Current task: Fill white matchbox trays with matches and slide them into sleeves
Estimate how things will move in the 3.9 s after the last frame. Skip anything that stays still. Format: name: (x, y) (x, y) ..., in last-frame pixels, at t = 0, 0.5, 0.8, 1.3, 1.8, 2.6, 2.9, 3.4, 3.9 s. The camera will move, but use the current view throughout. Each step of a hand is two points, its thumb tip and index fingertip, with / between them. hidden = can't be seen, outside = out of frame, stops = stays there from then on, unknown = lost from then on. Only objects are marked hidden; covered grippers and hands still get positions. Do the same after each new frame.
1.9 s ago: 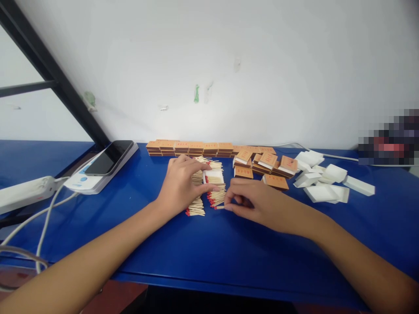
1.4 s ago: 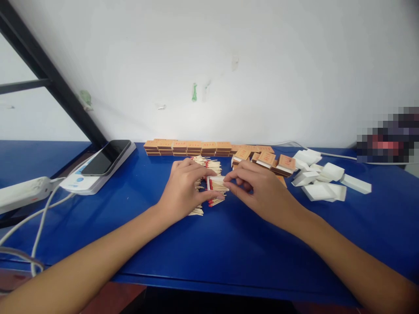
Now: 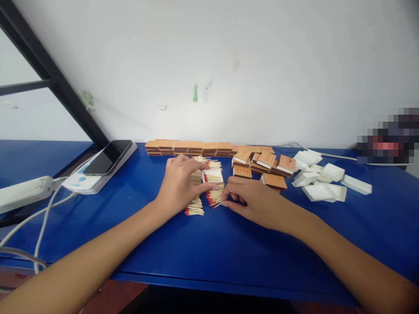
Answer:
white matchbox tray: (212, 176) (212, 177) (212, 177) (221, 186) (212, 176) (212, 177) (212, 177) (219, 185) (212, 176)
small bunch of red-tipped matches: (218, 205) (219, 207) (221, 208) (220, 183) hidden hidden hidden hidden hidden
small bunch of red-tipped matches: hidden hidden hidden hidden (215, 203) (220, 209) (221, 210) (220, 182) hidden
left hand: (218, 188)/(209, 169) (217, 189)/(209, 169) (218, 189)/(209, 169) (228, 203)/(219, 180) (216, 188)/(209, 169) (217, 189)/(209, 171) (217, 189)/(209, 170) (226, 200)/(217, 178) (216, 187)/(209, 169)
right hand: (226, 200)/(227, 205) (225, 203)/(226, 207) (227, 202)/(231, 209) (227, 183)/(228, 186) (225, 199)/(224, 204) (229, 207)/(231, 210) (229, 204)/(233, 211) (230, 183)/(232, 186) (226, 198)/(225, 202)

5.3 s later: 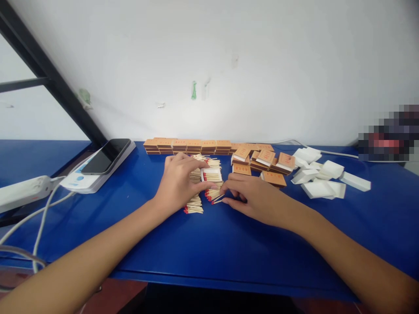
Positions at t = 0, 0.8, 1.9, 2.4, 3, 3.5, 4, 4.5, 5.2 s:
white matchbox tray: (211, 174) (211, 176) (211, 174) (212, 175) (211, 175) (211, 175) (220, 184) (211, 174) (211, 175)
small bunch of red-tipped matches: hidden hidden (216, 198) (218, 203) (219, 200) (221, 201) (220, 181) hidden hidden
left hand: (215, 185)/(208, 168) (216, 187)/(208, 169) (216, 185)/(208, 167) (214, 183)/(208, 168) (215, 182)/(208, 168) (216, 185)/(208, 168) (227, 200)/(218, 178) (215, 185)/(207, 167) (216, 187)/(208, 169)
right hand: (227, 198)/(225, 199) (229, 193)/(233, 198) (225, 193)/(223, 197) (225, 198)/(224, 202) (226, 197)/(226, 199) (228, 195)/(231, 201) (227, 180)/(227, 183) (227, 193)/(224, 197) (224, 197)/(220, 200)

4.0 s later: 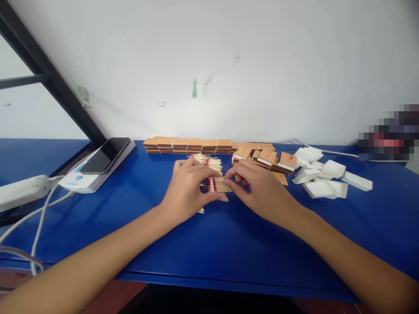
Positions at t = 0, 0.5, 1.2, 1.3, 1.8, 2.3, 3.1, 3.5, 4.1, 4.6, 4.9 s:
white matchbox tray: (221, 184) (212, 173) (212, 174) (212, 175) (212, 175) (212, 175) (221, 183) (213, 175) stops
small bunch of red-tipped matches: hidden (216, 198) (219, 200) (219, 200) (218, 200) (219, 200) (221, 181) hidden hidden hidden hidden
left hand: (228, 200)/(219, 177) (216, 185)/(208, 167) (217, 187)/(209, 168) (218, 187)/(209, 168) (218, 186)/(209, 168) (218, 187)/(209, 169) (228, 199)/(219, 177) (219, 187)/(210, 168) stops
right hand: (228, 180)/(228, 182) (228, 192)/(225, 197) (225, 197)/(221, 200) (225, 197)/(221, 200) (224, 197)/(220, 200) (225, 197)/(226, 202) (227, 180)/(229, 183) (227, 182)/(227, 186) (225, 196)/(226, 200) (225, 199)/(223, 202) (225, 199)/(221, 203)

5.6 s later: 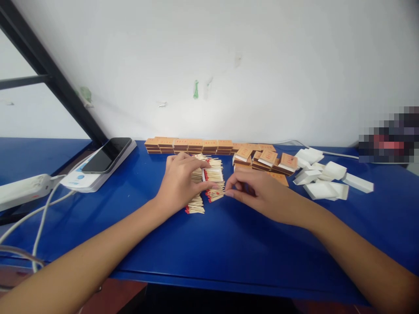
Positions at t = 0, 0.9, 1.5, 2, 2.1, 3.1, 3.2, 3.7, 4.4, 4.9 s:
white matchbox tray: (213, 175) (213, 175) (213, 174) (217, 180) (215, 177) (216, 180) (220, 183) (221, 184) (212, 172) (212, 173)
small bunch of red-tipped matches: hidden (217, 202) (218, 195) (220, 177) hidden hidden hidden hidden hidden hidden
left hand: (219, 187)/(210, 169) (216, 183)/(209, 168) (216, 184)/(209, 169) (223, 194)/(214, 172) (221, 190)/(211, 170) (223, 193)/(213, 173) (227, 198)/(218, 176) (229, 201)/(220, 178) (218, 181)/(208, 166) (218, 183)/(208, 167)
right hand: (228, 190)/(230, 194) (223, 199)/(222, 203) (225, 192)/(228, 198) (229, 179)/(228, 182) (228, 181)/(227, 184) (232, 178)/(232, 182) (230, 178)/(229, 181) (227, 180)/(227, 183) (224, 193)/(223, 196) (227, 191)/(227, 195)

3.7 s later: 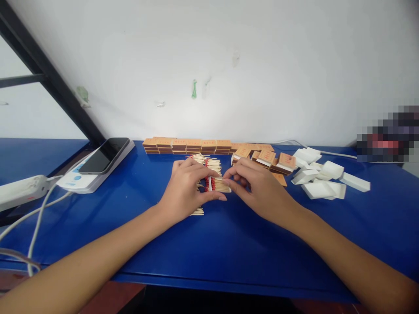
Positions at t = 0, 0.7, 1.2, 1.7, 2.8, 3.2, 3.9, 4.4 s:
white matchbox tray: (220, 184) (211, 172) stops
left hand: (228, 201)/(219, 178) (216, 181)/(207, 166) (217, 183)/(207, 167) stops
right hand: (226, 180)/(225, 183) (223, 193)/(221, 196) (225, 191)/(226, 195) (224, 200)/(226, 206) stops

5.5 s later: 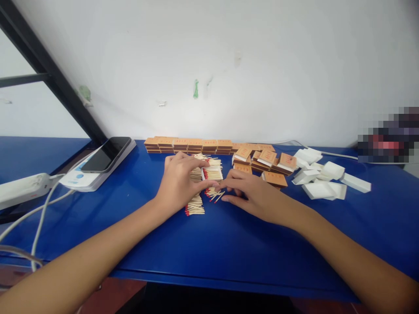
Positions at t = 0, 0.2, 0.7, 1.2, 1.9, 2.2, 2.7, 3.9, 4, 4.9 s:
white matchbox tray: (212, 174) (212, 174) (212, 174) (212, 173) (221, 185) (219, 182) (212, 173) (212, 173) (212, 172) (218, 180)
small bunch of red-tipped matches: (218, 198) (217, 201) (222, 201) (224, 203) (222, 180) (221, 177) hidden hidden hidden hidden
small bunch of red-tipped matches: hidden hidden hidden hidden hidden hidden (215, 196) (223, 204) (223, 205) (220, 180)
left hand: (217, 184)/(208, 168) (216, 184)/(209, 168) (218, 185)/(208, 167) (218, 185)/(208, 167) (229, 202)/(220, 178) (227, 197)/(218, 175) (218, 184)/(209, 167) (218, 184)/(208, 166) (218, 184)/(208, 166) (224, 194)/(215, 174)
right hand: (224, 196)/(216, 194) (223, 196)/(222, 200) (227, 195)/(230, 201) (229, 199)/(233, 202) (228, 180)/(229, 183) (230, 180)/(229, 180) (222, 198)/(224, 200) (234, 199)/(238, 204) (232, 198)/(237, 204) (227, 180)/(229, 185)

